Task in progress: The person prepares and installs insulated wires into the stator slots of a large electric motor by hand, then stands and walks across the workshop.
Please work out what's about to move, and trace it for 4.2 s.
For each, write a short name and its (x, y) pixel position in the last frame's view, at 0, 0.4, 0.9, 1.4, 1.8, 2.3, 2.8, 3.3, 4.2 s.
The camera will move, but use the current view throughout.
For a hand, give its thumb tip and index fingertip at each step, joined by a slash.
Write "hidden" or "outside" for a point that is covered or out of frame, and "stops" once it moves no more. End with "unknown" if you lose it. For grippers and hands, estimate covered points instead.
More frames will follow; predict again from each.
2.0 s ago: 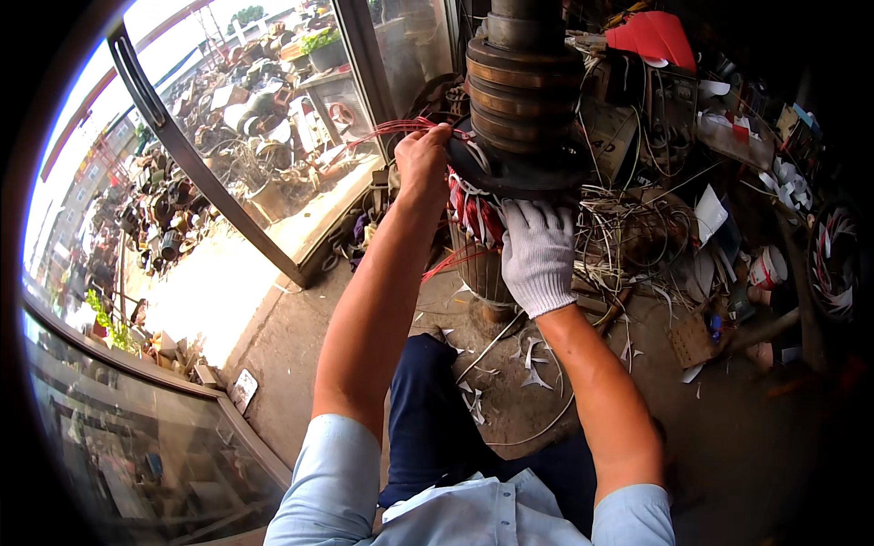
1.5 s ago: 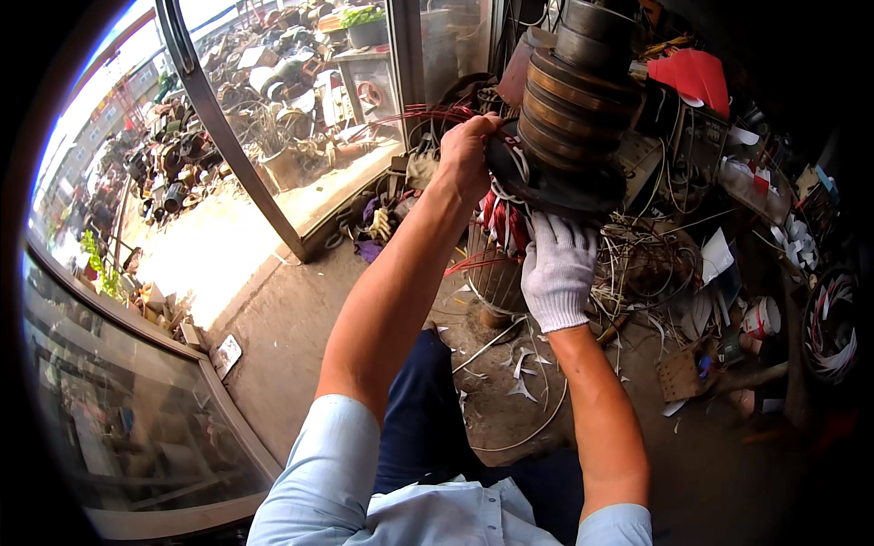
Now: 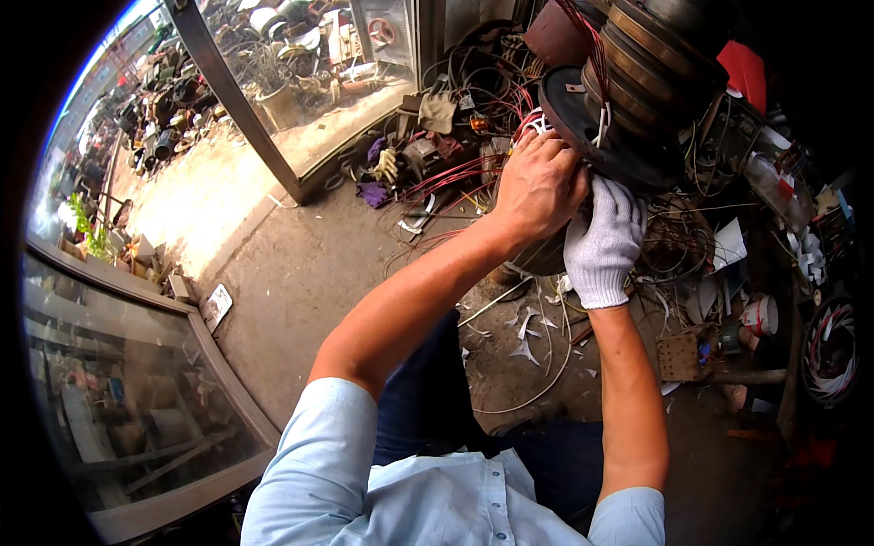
left hand: (581, 170)/(579, 154) (577, 159)/(580, 149) (578, 158)/(578, 154) (579, 161)/(574, 156) (573, 146)/(575, 153) (580, 148)/(581, 153) (580, 148)/(577, 150) (526, 157)/(526, 130) (555, 147)/(548, 123)
right hand: (584, 207)/(595, 173) (584, 208)/(595, 173) (581, 208)/(592, 177) (592, 211)/(596, 184) (592, 206)/(594, 182) (589, 209)/(595, 187) (590, 216)/(600, 185) (639, 366)/(655, 349) (649, 398)/(660, 389)

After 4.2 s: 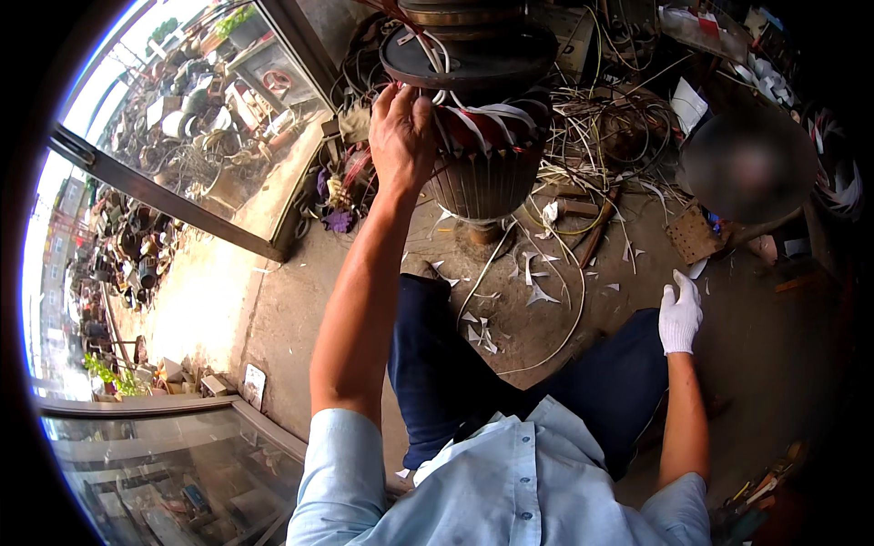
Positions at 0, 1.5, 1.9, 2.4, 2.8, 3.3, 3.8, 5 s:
left hand: (428, 99)/(415, 83) (529, 349)/(520, 342) (543, 351)/(535, 341) (543, 345)/(541, 341) (546, 352)/(539, 341) (539, 348)/(537, 341) (544, 339)/(547, 333) (544, 341)/(543, 336)
right hand: (671, 287)/(677, 273) (685, 303)/(690, 293) (682, 298)/(686, 290) stops

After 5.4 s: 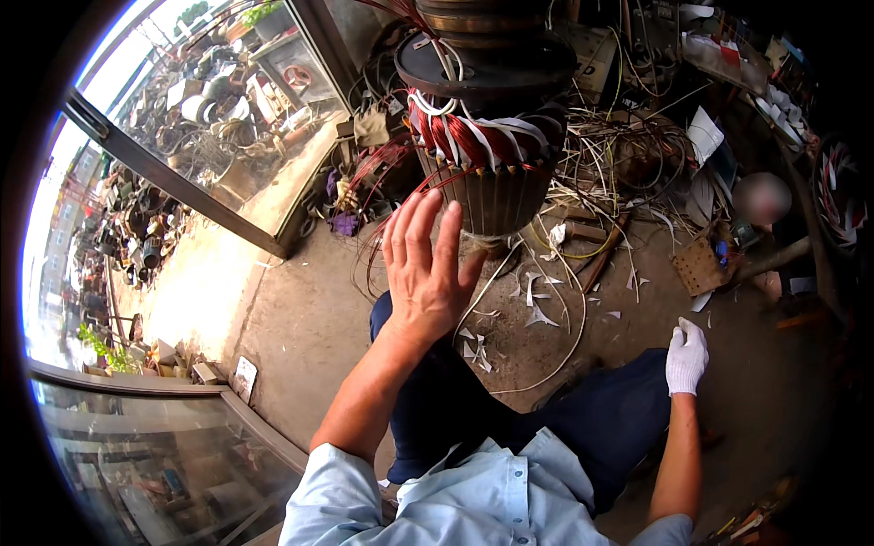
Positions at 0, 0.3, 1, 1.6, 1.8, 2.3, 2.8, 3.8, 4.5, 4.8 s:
bundle of thin red wires: (396, 207) (397, 187) (356, 245) (389, 209) stops
left hand: (474, 257)/(460, 204) (393, 187)/(373, 149) (291, 353)/(287, 362) (341, 333)/(329, 313) (378, 311)/(371, 294) (419, 311)/(415, 297) (418, 312)/(414, 298) (408, 312)/(407, 298) (412, 312)/(411, 298) (374, 191)/(376, 168)
right hand: (680, 329)/(683, 321) (679, 330)/(682, 322) (675, 330)/(678, 324) (677, 332)/(679, 325) (678, 334)/(680, 327) (680, 334)/(681, 327) (681, 333)/(682, 326) (673, 330)/(676, 323) (670, 329)/(674, 319) (614, 247)/(627, 220)

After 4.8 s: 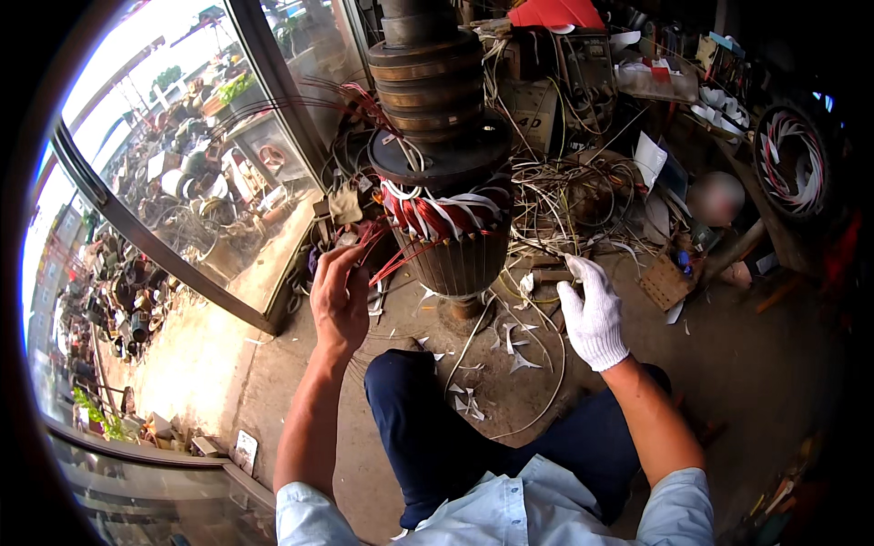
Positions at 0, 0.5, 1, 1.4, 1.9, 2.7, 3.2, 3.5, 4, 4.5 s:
large motor rotor with red windings: (444, 184) (439, 198) (445, 202) (417, 201) (429, 203) (428, 211) (421, 210) (419, 213) (437, 210) (430, 227)
left hand: (360, 268)/(359, 249) (381, 125)/(390, 132) (378, 119)/(381, 122) (343, 161)/(348, 160) (368, 145)/(372, 155) (363, 160)/(367, 167) (343, 176)/(353, 183) (364, 150)/(370, 159) (353, 147)/(364, 153) (374, 321)/(383, 312)
right hand: (566, 284)/(573, 259) (498, 135)/(499, 144) (511, 127)/(506, 128) (471, 128)/(477, 130) (482, 141)/(484, 155) (476, 142)/(472, 153) (464, 129)/(466, 145) (481, 153)/(477, 161) (472, 128)/(469, 136) (556, 245)/(568, 226)

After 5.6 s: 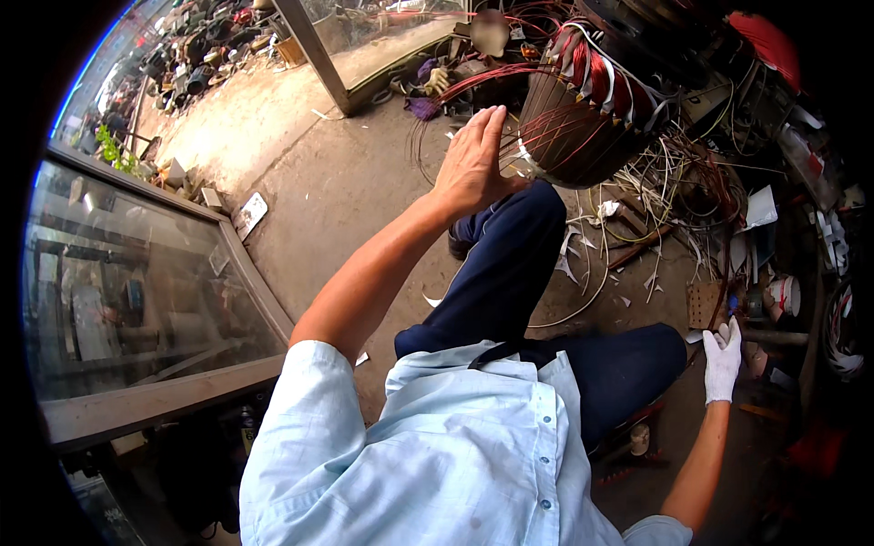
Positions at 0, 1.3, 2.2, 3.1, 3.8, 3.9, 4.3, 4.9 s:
bundle of thin red wires: (546, 136) (464, 198) (577, 180) (591, 269) (557, 202) (554, 202) (560, 148) (560, 148)
bundle of thin red wires: (526, 126) (475, 185) (524, 129) (479, 123) (478, 67) (459, 12) outside outside
left hand: (522, 181)/(504, 109) (399, 307)/(403, 300) (515, 125)/(511, 120) (522, 112)/(514, 123) (478, 78)/(469, 80) (490, 49)/(476, 48) outside outside
right hand: (716, 332)/(735, 318) (516, 156)/(504, 142) (552, 181)/(548, 171) (610, 217)/(584, 208) (528, 215)/(519, 198) (532, 212)/(525, 194) (579, 208)/(576, 191) (620, 107)/(644, 84)

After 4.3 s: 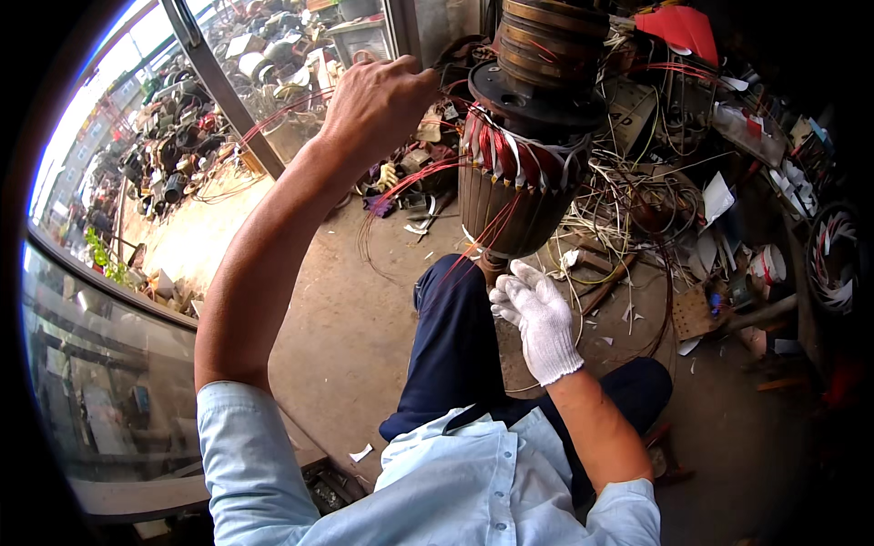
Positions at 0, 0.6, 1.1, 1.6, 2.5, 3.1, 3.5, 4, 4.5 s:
bundle of thin red wires: (481, 242) (481, 242) (481, 242) (481, 242) (481, 242) (481, 242) (476, 250) (434, 254) (434, 223)
bundle of thin red wires: (328, 93) (469, 21) outside (389, 101) (371, 109) (358, 148) stops
left hand: (437, 93)/(421, 89) (476, 37)/(475, 36) (438, 24)/(469, 18) (458, 120)/(462, 115) (476, 131)/(472, 119) (459, 241)/(467, 212) (454, 286)/(459, 264) (401, 321)/(405, 304) (423, 301)/(415, 274)
right hand: (518, 281)/(516, 265) (533, 178)/(552, 146) (491, 153)/(492, 142) (514, 253)/(528, 227) (516, 365)/(521, 358) (509, 369)/(514, 362) (510, 371)/(516, 366) (503, 369)/(508, 364) (496, 364)/(498, 357)

